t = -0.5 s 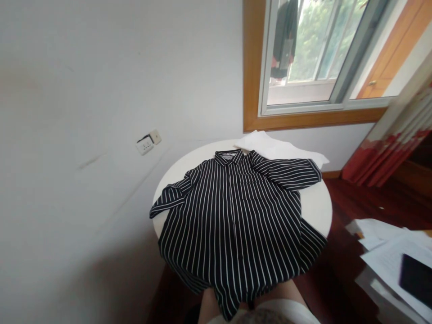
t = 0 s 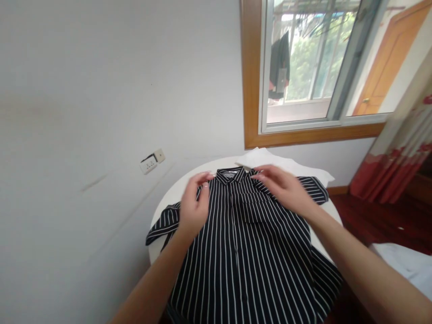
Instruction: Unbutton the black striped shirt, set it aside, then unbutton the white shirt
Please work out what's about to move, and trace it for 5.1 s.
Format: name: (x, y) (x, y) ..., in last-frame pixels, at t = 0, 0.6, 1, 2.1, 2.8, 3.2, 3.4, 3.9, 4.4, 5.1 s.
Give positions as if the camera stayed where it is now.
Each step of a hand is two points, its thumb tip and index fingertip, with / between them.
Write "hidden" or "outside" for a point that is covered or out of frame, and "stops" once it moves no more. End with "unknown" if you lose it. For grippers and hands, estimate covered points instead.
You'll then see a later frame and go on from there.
black striped shirt: (238, 241) (236, 245) (236, 254) (236, 243) (236, 244) (236, 244) (236, 244) (237, 240) (238, 242) (239, 243)
left hand: (213, 185)/(219, 175) (230, 219)/(229, 208) (225, 208)/(226, 207) (228, 198)/(231, 193) (232, 197)/(232, 196) (232, 196)/(232, 196) (227, 193)/(226, 196) (235, 206)/(237, 208) (238, 203)/(237, 202) (239, 212)/(237, 214)
right hand: (252, 184)/(245, 178) (239, 221)/(237, 209) (239, 211)/(238, 204) (236, 194)/(234, 196) (235, 194)/(234, 197) (234, 193)/(235, 198) (237, 189)/(238, 195) (241, 183)/(243, 188) (245, 179)/(247, 185) (250, 178)/(252, 184)

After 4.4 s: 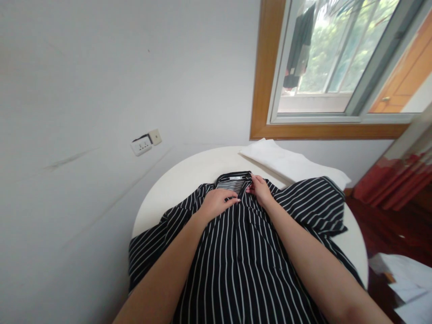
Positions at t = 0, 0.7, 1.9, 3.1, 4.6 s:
left hand: (239, 199)/(238, 198) (240, 211)/(237, 212) (241, 224)/(239, 229) (223, 179)/(219, 180) (229, 195)/(229, 198)
right hand: (250, 173)/(251, 179) (255, 172)/(257, 179) (259, 165)/(261, 170) (234, 215)/(231, 204) (257, 185)/(257, 192)

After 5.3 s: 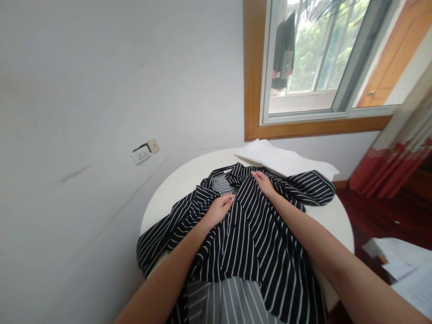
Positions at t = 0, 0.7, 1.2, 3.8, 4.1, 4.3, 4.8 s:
black striped shirt: (240, 238) (238, 239) (237, 233) (239, 231) (240, 233) (239, 230) (237, 223)
left hand: (234, 200)/(237, 200) (228, 195)/(229, 194) (214, 192)/(215, 195) (214, 192)/(216, 189) (198, 186)/(200, 190) (206, 182)/(202, 190) (214, 169)/(213, 171)
right hand: (252, 172)/(254, 180) (247, 174)/(248, 181) (270, 166)/(265, 167) (263, 170)/(260, 171) (272, 167)/(270, 168) (260, 173)/(256, 176) (246, 181)/(247, 169)

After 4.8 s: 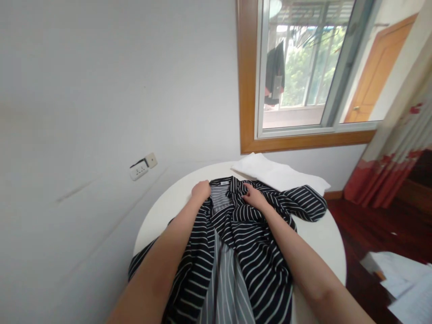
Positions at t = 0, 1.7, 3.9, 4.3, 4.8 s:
black striped shirt: (233, 241) hidden (170, 199) stops
white button-up shirt: (280, 175) (280, 175) (210, 220) (243, 275) (246, 282)
right hand: (242, 197)/(243, 184) (250, 211)/(245, 199) (239, 279)/(232, 290) (279, 318)/(269, 308) (246, 274)/(245, 281)

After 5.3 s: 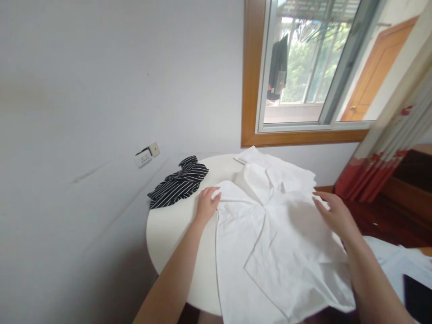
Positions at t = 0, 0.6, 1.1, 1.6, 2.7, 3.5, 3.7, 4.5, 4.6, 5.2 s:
white button-up shirt: (277, 236) (272, 240) (262, 247) (266, 235) (247, 247) (251, 251) (250, 245) (250, 241) (247, 238) (235, 222)
left hand: (219, 195)/(220, 189) (217, 197)/(216, 197) (229, 209)/(231, 210) (241, 182)/(234, 179) (212, 213)/(214, 211) (216, 210)/(220, 204) (226, 226)/(229, 213) (163, 189)/(174, 183) (185, 187)/(192, 185) (225, 185)/(225, 176)

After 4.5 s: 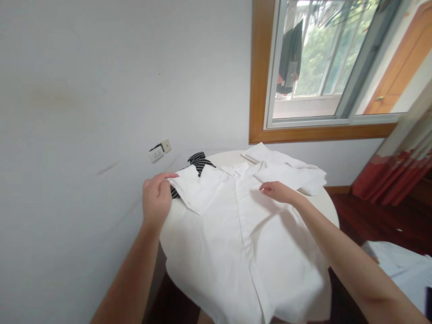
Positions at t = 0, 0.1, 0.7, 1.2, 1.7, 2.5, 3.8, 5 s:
white button-up shirt: (246, 234) (244, 231) (239, 216) (241, 226) (244, 234) stops
left hand: (169, 181)/(179, 177) (189, 180)/(196, 178) (230, 180)/(230, 171) (234, 191)/(232, 182) (239, 183)/(245, 181) (244, 188)/(244, 188) (245, 184)/(244, 185) (240, 196)/(242, 194)
right hand: (264, 191)/(260, 192) (258, 188)/(254, 188) (239, 170)/(238, 169) (240, 180)/(241, 182) (246, 183)/(245, 187) (247, 182)/(247, 188) unknown

